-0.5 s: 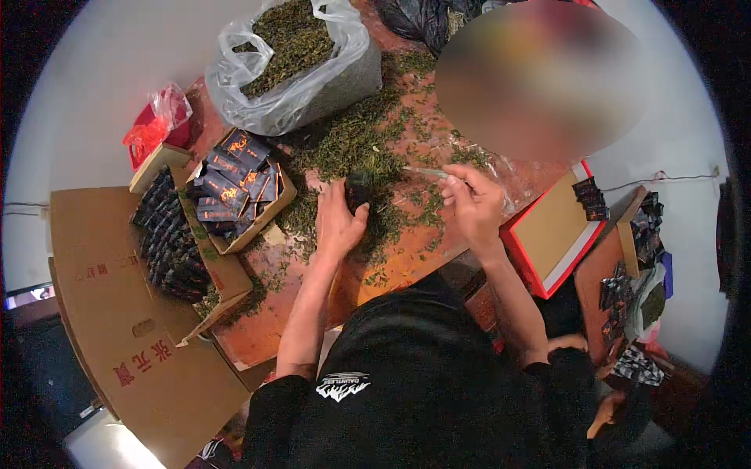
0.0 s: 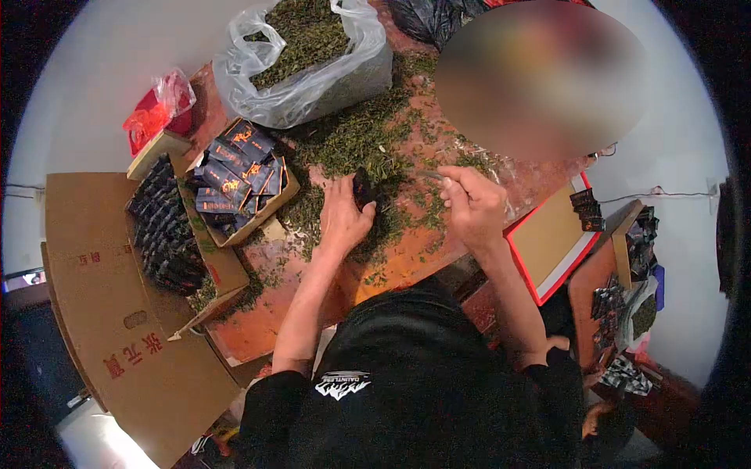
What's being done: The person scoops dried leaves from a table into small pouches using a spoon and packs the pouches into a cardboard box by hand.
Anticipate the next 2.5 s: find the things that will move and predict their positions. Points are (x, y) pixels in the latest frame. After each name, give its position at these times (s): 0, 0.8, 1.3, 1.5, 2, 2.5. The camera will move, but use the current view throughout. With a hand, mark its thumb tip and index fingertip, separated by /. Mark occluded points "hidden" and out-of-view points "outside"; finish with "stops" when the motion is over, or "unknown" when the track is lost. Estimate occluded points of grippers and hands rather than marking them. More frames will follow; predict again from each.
metal spoon: (431, 175) (404, 167) (390, 170) (390, 171) (428, 163) (403, 172)
right hand: (451, 179)/(443, 169) (440, 189)/(430, 172) (430, 204)/(420, 181) (431, 205)/(421, 182) (460, 183)/(454, 171) (430, 174)/(426, 167)

